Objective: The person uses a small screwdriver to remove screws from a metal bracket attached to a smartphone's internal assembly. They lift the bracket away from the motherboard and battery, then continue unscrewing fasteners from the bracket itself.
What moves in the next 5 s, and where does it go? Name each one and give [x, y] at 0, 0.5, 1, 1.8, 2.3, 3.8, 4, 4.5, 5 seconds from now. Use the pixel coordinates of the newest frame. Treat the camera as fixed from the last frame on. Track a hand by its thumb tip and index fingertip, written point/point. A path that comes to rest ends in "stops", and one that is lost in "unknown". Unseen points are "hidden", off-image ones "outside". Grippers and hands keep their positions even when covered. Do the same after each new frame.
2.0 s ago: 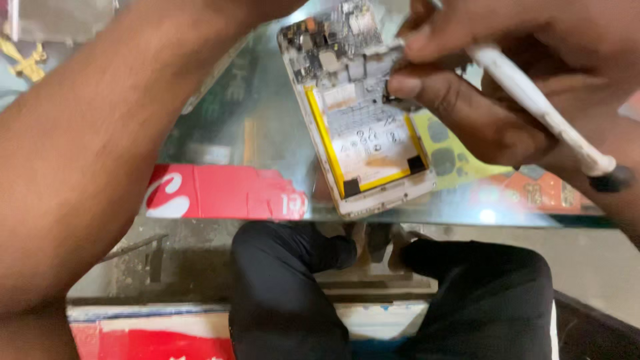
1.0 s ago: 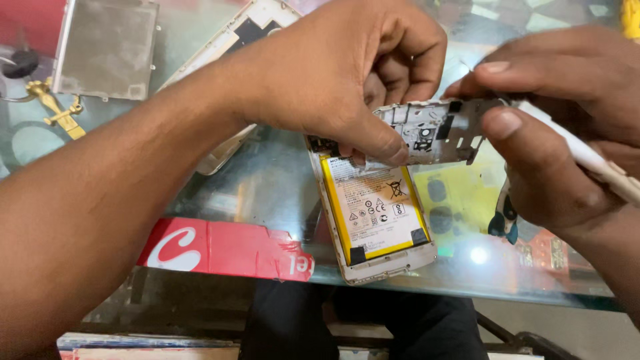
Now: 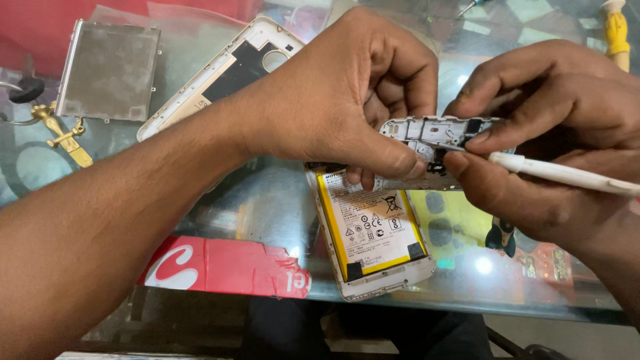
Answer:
white-handled small screwdriver: [545, 170] [551, 153] [546, 161] [543, 156] [546, 154] [554, 153] [551, 155] [562, 163] [554, 163]
silver metal phone bracket: [438, 152] [440, 150] [438, 159] [435, 154] [439, 150] [451, 144] [450, 146] [456, 151] [451, 152]
left hand: [419, 168]/[405, 141] [419, 162]/[402, 140] [417, 172]/[402, 147] [420, 170]/[404, 142] [426, 159]/[411, 132] [440, 158]/[423, 129] [438, 160]/[422, 134] [442, 164]/[423, 137] [440, 166]/[420, 133]
right hand: [453, 156]/[486, 143] [458, 145]/[490, 136] [454, 148]/[486, 145] [451, 144]/[486, 136] [455, 128]/[491, 115] [468, 131]/[502, 123] [461, 134]/[493, 123] [479, 136]/[522, 124] [453, 136]/[494, 121]

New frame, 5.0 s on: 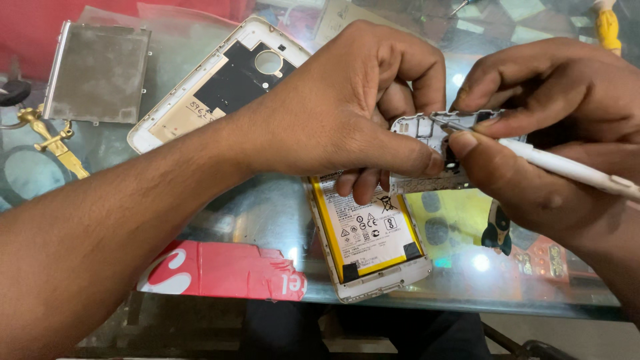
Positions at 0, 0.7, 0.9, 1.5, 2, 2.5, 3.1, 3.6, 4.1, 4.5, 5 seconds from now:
white-handled small screwdriver: [548, 161] [554, 162] [554, 162] [556, 164] [553, 165] [557, 156] [558, 157] [545, 159] [554, 166] [539, 170] [544, 166]
right hand: [447, 134]/[489, 120] [470, 140]/[504, 122] [473, 142]/[507, 126] [470, 142]/[506, 123] [460, 141]/[498, 119] [470, 130]/[506, 112] [470, 128]/[514, 106] [454, 133]/[493, 112] [467, 141]/[503, 121] [453, 148]/[493, 123] [452, 139]/[485, 118]

